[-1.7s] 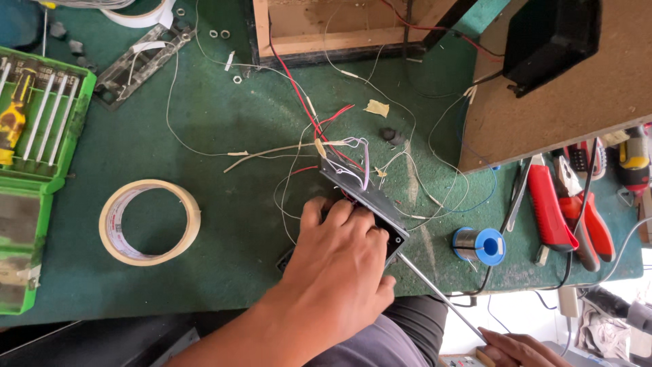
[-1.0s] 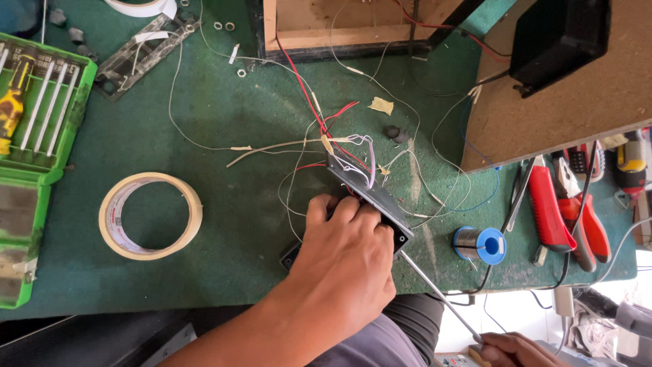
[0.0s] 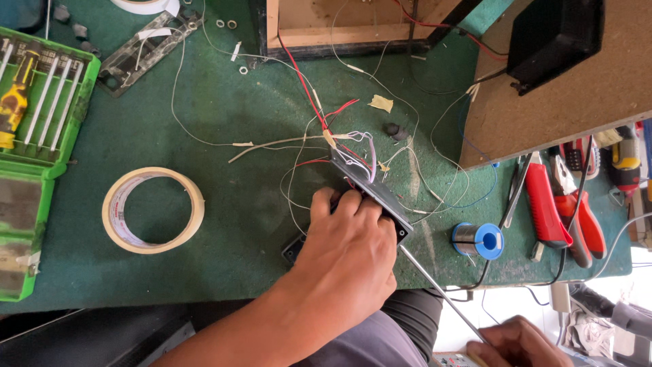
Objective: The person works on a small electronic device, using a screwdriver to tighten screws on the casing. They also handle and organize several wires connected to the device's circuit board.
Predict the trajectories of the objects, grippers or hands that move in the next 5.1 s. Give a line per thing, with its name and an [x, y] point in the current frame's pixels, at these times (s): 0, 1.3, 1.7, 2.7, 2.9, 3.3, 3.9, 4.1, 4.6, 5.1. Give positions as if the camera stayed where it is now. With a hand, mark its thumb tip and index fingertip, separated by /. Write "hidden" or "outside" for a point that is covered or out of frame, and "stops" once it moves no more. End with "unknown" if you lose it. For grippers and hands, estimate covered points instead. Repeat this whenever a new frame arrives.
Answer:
black plastic electronics casing: [350, 227] [350, 226] [351, 224] [368, 251] [373, 258] [378, 264] [379, 260] [386, 266] [375, 248] [367, 241]
long screwdriver with yellow-black handle: [481, 337] [482, 337] [477, 329] [478, 313] [469, 320] [444, 304] [474, 338] [489, 310] [503, 332] [498, 329]
flat black casing lid: [370, 189] [368, 185] [368, 184] [382, 188] [375, 194] [375, 201] [381, 194] [391, 194] [375, 184] [375, 184]
left hand: [382, 265]/[376, 252] [380, 259]/[379, 244] [380, 257]/[379, 241] [369, 310]/[358, 284] [389, 316]/[370, 304] [401, 319]/[379, 309] [388, 308]/[374, 291] [393, 310]/[383, 288] [383, 292]/[406, 237] [371, 286]/[399, 231]
right hand: [468, 339]/[480, 342] [465, 334]/[471, 328] [462, 333]/[470, 324] [442, 320]/[433, 308] [412, 305]/[398, 289] [396, 302]/[387, 285] [457, 348]/[433, 291] [496, 322]/[469, 296] [492, 331]/[480, 308] [487, 324]/[473, 300]

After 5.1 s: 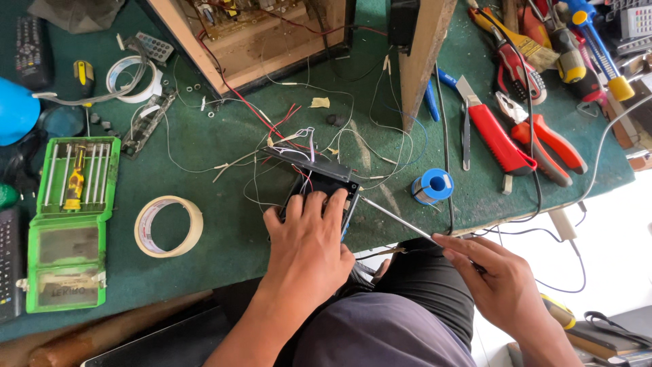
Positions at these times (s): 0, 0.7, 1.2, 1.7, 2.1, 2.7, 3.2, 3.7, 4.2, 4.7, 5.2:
black plastic electronics casing: [320, 209] [320, 208] [320, 209] [319, 208] [319, 211] [305, 193] [308, 201] [309, 199] [306, 199] [309, 211] [307, 212]
long screwdriver with yellow-black handle: [465, 258] [480, 256] [481, 252] [479, 249] [486, 253] [416, 251] [386, 207] [388, 206] [386, 208] [428, 242] [458, 242]
flat black casing lid: [309, 161] [309, 161] [309, 161] [309, 161] [309, 161] [300, 144] [313, 161] [313, 154] [310, 153] [301, 153] [299, 159]
left hand: [336, 246]/[342, 194] [334, 247]/[342, 196] [330, 246]/[343, 197] [330, 244]/[345, 196] [344, 255]/[340, 199] [297, 247]/[279, 221] [272, 232]/[269, 211] [279, 233]/[271, 210] [279, 236]/[271, 210] [315, 266]/[287, 239] [312, 248]/[271, 209]
right hand: [453, 257]/[437, 239] [455, 253]/[457, 241] [458, 249]/[454, 240] [458, 247]/[452, 236] [471, 253]/[468, 249] [389, 249]/[387, 216] [353, 205]/[347, 185] [350, 205]/[347, 187] [351, 204]/[347, 186] [397, 243]/[381, 231] [457, 236]/[448, 229]

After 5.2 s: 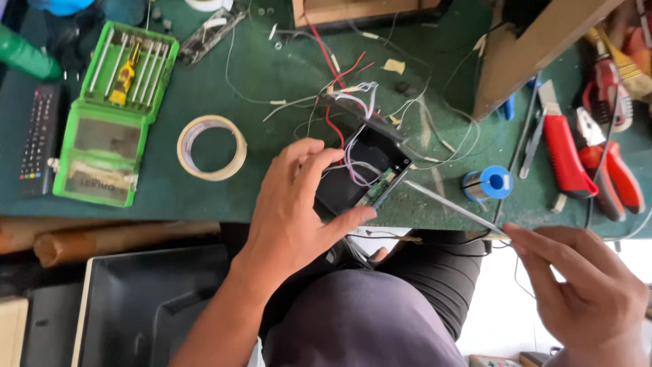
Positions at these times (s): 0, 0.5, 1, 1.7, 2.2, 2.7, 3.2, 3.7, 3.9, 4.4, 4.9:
black plastic electronics casing: [361, 173] [359, 175] [359, 178] [365, 177] [365, 177] [365, 177] [373, 177] [368, 170] [366, 167] [373, 170] [374, 174]
long screwdriver with yellow-black handle: [520, 243] [520, 194] [523, 191] [523, 191] [476, 210] [436, 239] [427, 236] [435, 241] [430, 241] [420, 234] [415, 240]
left hand: [369, 208]/[340, 156] [352, 207]/[336, 173] [330, 189]/[326, 173] [363, 152]/[359, 135] [373, 196]/[383, 192] [382, 220]/[382, 219] [386, 227]/[374, 216] [366, 218]/[355, 205] [362, 218]/[351, 205] [371, 223]/[361, 209] [389, 225]/[382, 216]
right hand: [519, 237]/[514, 227] [475, 191]/[442, 167] [504, 191]/[472, 177] [518, 195]/[494, 184] [432, 221]/[429, 206] [402, 233]/[402, 237] [398, 228]/[394, 231] [407, 227]/[403, 234] [403, 224]/[400, 238] [394, 221]/[393, 229] [396, 231]/[394, 226]

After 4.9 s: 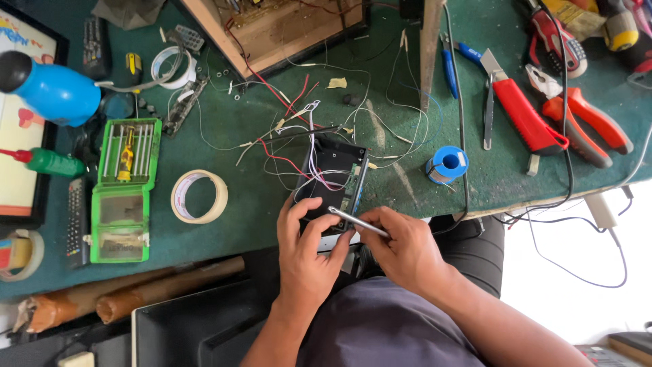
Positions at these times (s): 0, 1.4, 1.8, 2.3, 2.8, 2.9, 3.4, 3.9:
long screwdriver with yellow-black handle: [385, 234] [381, 240] [380, 230] [439, 240] [458, 267] [458, 265] [461, 260] [467, 265]
left hand: [349, 227]/[336, 220] [341, 227]/[330, 222] [341, 226]/[328, 222] [340, 222]/[316, 223] [343, 218]/[323, 222] stops
right hand: [366, 230]/[363, 227] [356, 229]/[356, 227] [355, 223]/[359, 222] [448, 244]/[443, 235] [454, 266]/[440, 259] [453, 264]/[439, 258] [453, 263]/[438, 253] [448, 267]/[453, 256]

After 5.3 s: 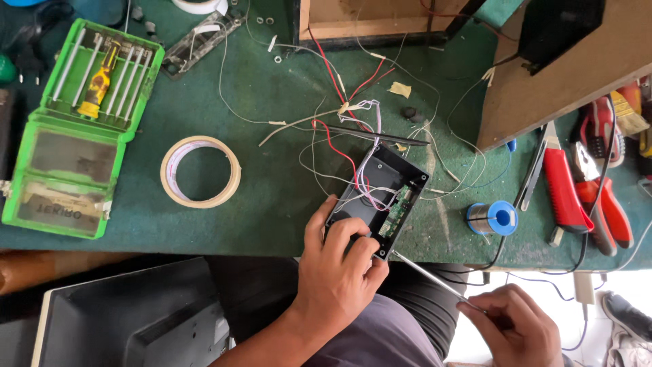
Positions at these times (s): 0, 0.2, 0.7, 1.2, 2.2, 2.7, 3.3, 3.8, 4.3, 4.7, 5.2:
black plastic electronics casing: [377, 201] [378, 200] [388, 202] [388, 203] [380, 193] [374, 192] [405, 204] [395, 201] stops
long screwdriver with yellow-black handle: [481, 311] [483, 310] [489, 314] [496, 319] [502, 315] [505, 315] [500, 316] [492, 312] [488, 313] [478, 302] [486, 310]
left hand: [368, 246]/[370, 252] [373, 248]/[373, 253] [398, 249]/[383, 252] [395, 251]/[383, 252] [360, 174]/[375, 186] [360, 166]/[369, 178] [396, 232]/[392, 240] [384, 238]/[386, 241] [379, 241]/[381, 240] [381, 241]/[383, 240] [377, 235]/[376, 244]
right hand: [460, 312]/[471, 304] [461, 316]/[468, 297] [475, 313]/[468, 298] [469, 317]/[475, 302] [477, 310]/[476, 298] [480, 312]/[477, 300] [478, 313]/[475, 305] [472, 306]/[474, 304] [467, 309]/[469, 303] [460, 303]/[461, 293] [471, 309]/[469, 301]

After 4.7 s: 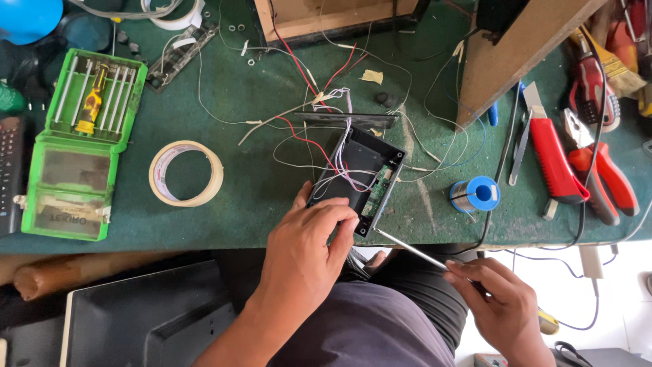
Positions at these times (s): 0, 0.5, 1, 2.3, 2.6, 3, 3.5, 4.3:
long screwdriver with yellow-black handle: [467, 277] [474, 284] [475, 286] [480, 294] [475, 290] [469, 284] [471, 282] [475, 282]
left hand: [349, 220]/[351, 219] [348, 216]/[349, 225] [342, 212]/[342, 234] [351, 224]/[349, 237] [374, 253]/[356, 230] [357, 238]/[352, 233] [352, 236]/[350, 235] [349, 239]/[345, 240]
right hand: [448, 280]/[449, 270] [459, 285]/[457, 278] [457, 284]/[454, 274] [459, 292]/[456, 277] [454, 287]/[452, 277] [445, 280]/[450, 276] [453, 282]/[452, 273] [454, 284]/[455, 272]

